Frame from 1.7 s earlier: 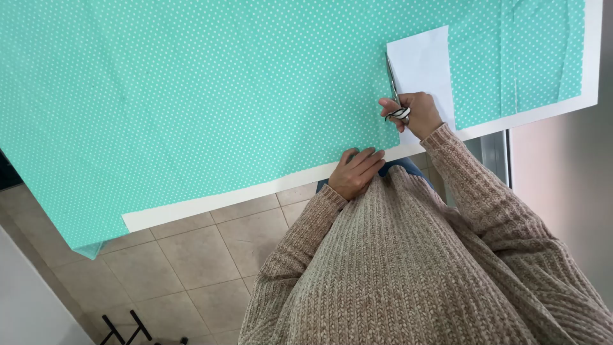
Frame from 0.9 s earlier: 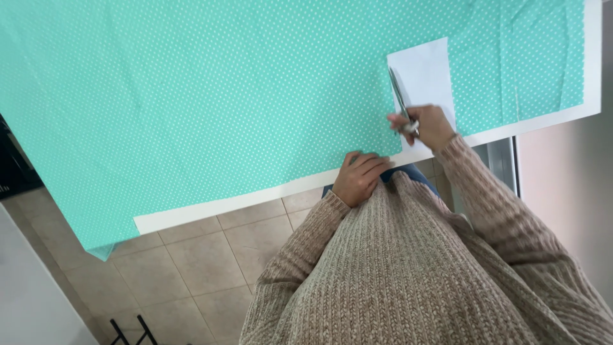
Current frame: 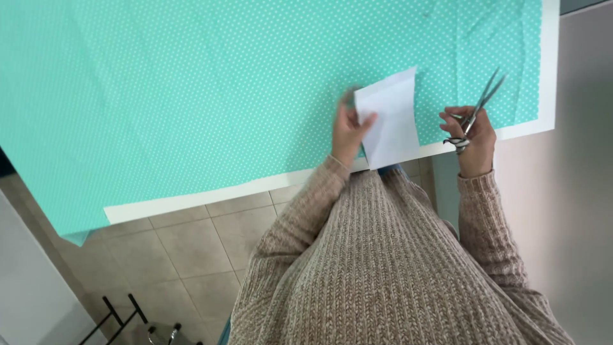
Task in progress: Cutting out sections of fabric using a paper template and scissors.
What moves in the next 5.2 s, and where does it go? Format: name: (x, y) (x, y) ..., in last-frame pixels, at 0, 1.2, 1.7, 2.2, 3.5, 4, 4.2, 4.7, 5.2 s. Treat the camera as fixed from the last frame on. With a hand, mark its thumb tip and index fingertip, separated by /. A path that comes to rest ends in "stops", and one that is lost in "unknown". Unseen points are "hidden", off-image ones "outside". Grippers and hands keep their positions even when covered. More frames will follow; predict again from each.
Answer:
metal scissors: (473, 117) (422, 113) (541, 77) (540, 86) (432, 149) (425, 148) (415, 152) (390, 146) (391, 146)
white paper template: (389, 119) (369, 111) (369, 111) (369, 111) (354, 119) stops
mint green polka dot fabric: (257, 90) (257, 90) (288, 101) (286, 110) (281, 104) stops
left hand: (376, 119)/(354, 87) (349, 132)/(344, 106) (163, 151)/(136, 144) (167, 162)/(141, 154) (338, 85)/(334, 83) (338, 86)/(333, 84) (338, 84)/(333, 84) (338, 85)/(334, 83) (340, 86)/(331, 65)
right hand: (447, 120)/(455, 112) (400, 118)/(419, 106) (499, 83)/(563, 52) (497, 92)/(567, 67) (415, 155)/(422, 146) (409, 156)/(414, 147) (400, 156)/(404, 148) (375, 154)/(384, 149) (376, 153)/(385, 149)

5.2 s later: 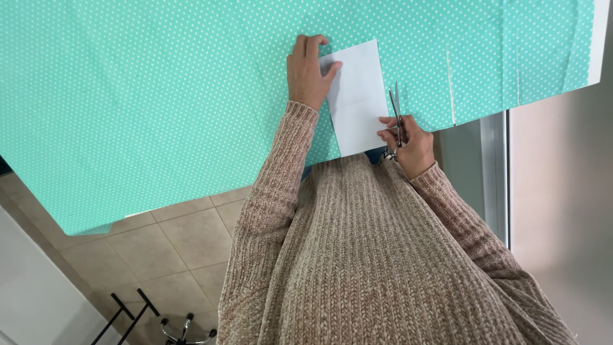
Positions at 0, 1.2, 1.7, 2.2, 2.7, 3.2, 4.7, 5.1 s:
metal scissors: (398, 125) (397, 174) (389, 188) (382, 177) (379, 173) (377, 169) (375, 148) (376, 144)
white paper template: (356, 99) (389, 90) stops
left hand: (339, 66)/(328, 44) (349, 135)/(345, 123) (359, 153)/(356, 149) stops
right hand: (383, 134)/(393, 128) (383, 195)/(387, 181) (381, 210)/(384, 199) (370, 195)/(372, 187) (365, 187)/(369, 183) (364, 181)/(370, 180) (361, 160)/(369, 171) (361, 155)/(369, 168)

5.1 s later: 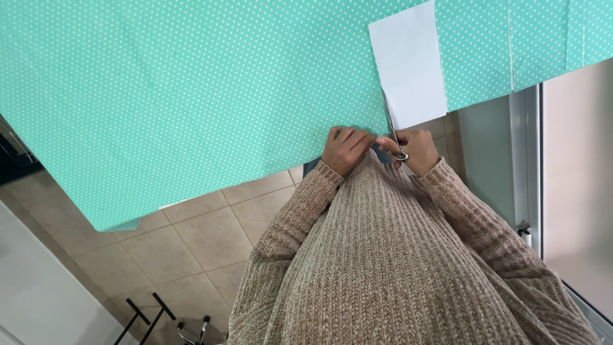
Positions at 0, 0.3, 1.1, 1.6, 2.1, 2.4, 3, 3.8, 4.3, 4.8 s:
metal scissors: (394, 129) (394, 127) (391, 112) (392, 106) (393, 97) (391, 91) (387, 83) (385, 76) (421, 109) (508, 107)
left hand: (375, 135)/(374, 135) (375, 134)/(374, 135) (377, 136)/(377, 134) (378, 137)/(379, 135) (379, 139)/(380, 136) (379, 139)/(379, 136) (379, 140)/(379, 138) (380, 141)/(380, 138) (370, 79)/(365, 62) (387, 61)/(368, 13)
right hand: (379, 142)/(386, 156) (379, 139)/(388, 154) (375, 127)/(383, 141) (377, 122)/(386, 134) (376, 112)/(385, 127) (374, 105)/(382, 119) (371, 97)/(378, 109) (370, 90)/(377, 101) (403, 122)/(409, 137) (473, 117)/(489, 107)

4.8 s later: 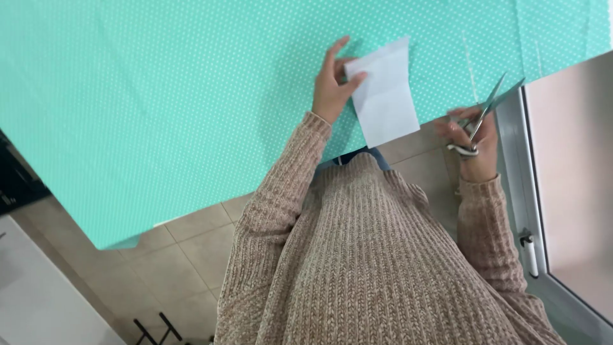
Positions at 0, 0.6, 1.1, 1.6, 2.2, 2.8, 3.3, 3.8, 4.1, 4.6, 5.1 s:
metal scissors: (481, 117) (378, 101) (407, 112) (403, 120) (404, 121) (394, 122) (378, 122) (378, 123) (381, 129) (350, 183) (361, 180)
white paper template: (385, 94) (320, 104) (323, 108) (328, 104) (325, 104) (325, 104) (321, 106) (321, 110) (319, 115) stops
left hand: (367, 78)/(346, 36) (306, 85)/(295, 66) (309, 87)/(299, 83) (306, 87)/(299, 73) (308, 86)/(300, 75) (308, 85)/(301, 73) (308, 87)/(300, 72) (308, 84)/(290, 58) (292, 91)/(281, 71) (317, 157)/(310, 148) (334, 150)/(331, 149)
right hand: (449, 127)/(464, 117) (361, 121)/(372, 109) (392, 123)/(398, 119) (383, 134)/(395, 129) (385, 133)/(396, 128) (376, 135)/(386, 128) (364, 138)/(371, 130) (363, 140)/(371, 132) (364, 146)/(372, 135) (351, 206)/(350, 190) (355, 200)/(356, 187)

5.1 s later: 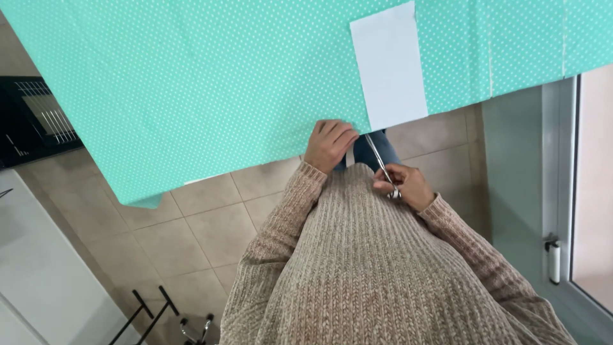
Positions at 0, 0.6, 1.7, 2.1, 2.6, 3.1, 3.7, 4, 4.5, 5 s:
metal scissors: (383, 168) (383, 159) (383, 152) (381, 144) (380, 135) (380, 128) (381, 120) (381, 117) (380, 110) (380, 103)
left hand: (361, 133)/(357, 131) (363, 136)/(360, 136) (363, 138)/(363, 136) (363, 138)/(363, 136) (364, 137)/(363, 136) (364, 137)/(362, 137) (365, 138)/(363, 138) (367, 138)/(364, 139) (366, 142)/(367, 141) (365, 143)/(369, 140)
right hand: (375, 188)/(377, 175) (369, 171)/(373, 167) (370, 167)/(374, 169) (368, 158)/(372, 163) (366, 149)/(370, 157) (364, 140)/(371, 153) (364, 131)/(373, 146) (367, 130)/(376, 145) (364, 122)/(375, 139) (365, 115)/(374, 131)

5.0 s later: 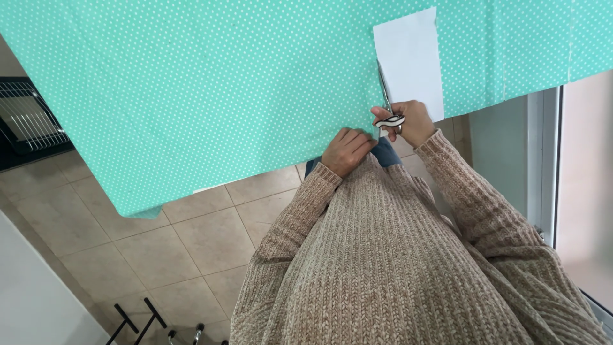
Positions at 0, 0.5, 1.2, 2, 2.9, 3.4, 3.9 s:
metal scissors: (387, 101) (387, 92) (389, 85) (388, 74) (457, 96) (390, 92) (403, 106)
white paper template: (410, 69) (410, 69) (410, 69) (410, 69) (363, 85) (313, 98) (331, 90)
left hand: (374, 142)/(376, 139) (373, 144)/(376, 140) (374, 144)/(376, 141) (377, 143)/(378, 142) (352, 72)/(326, 42) (311, 101)/(290, 80) (329, 98)/(304, 73)
right hand: (372, 113)/(381, 129) (372, 104)/(381, 120) (373, 99)/(383, 112) (372, 87)/(381, 98) (429, 109)/(439, 101) (371, 111)/(384, 106) (382, 118)/(393, 111)

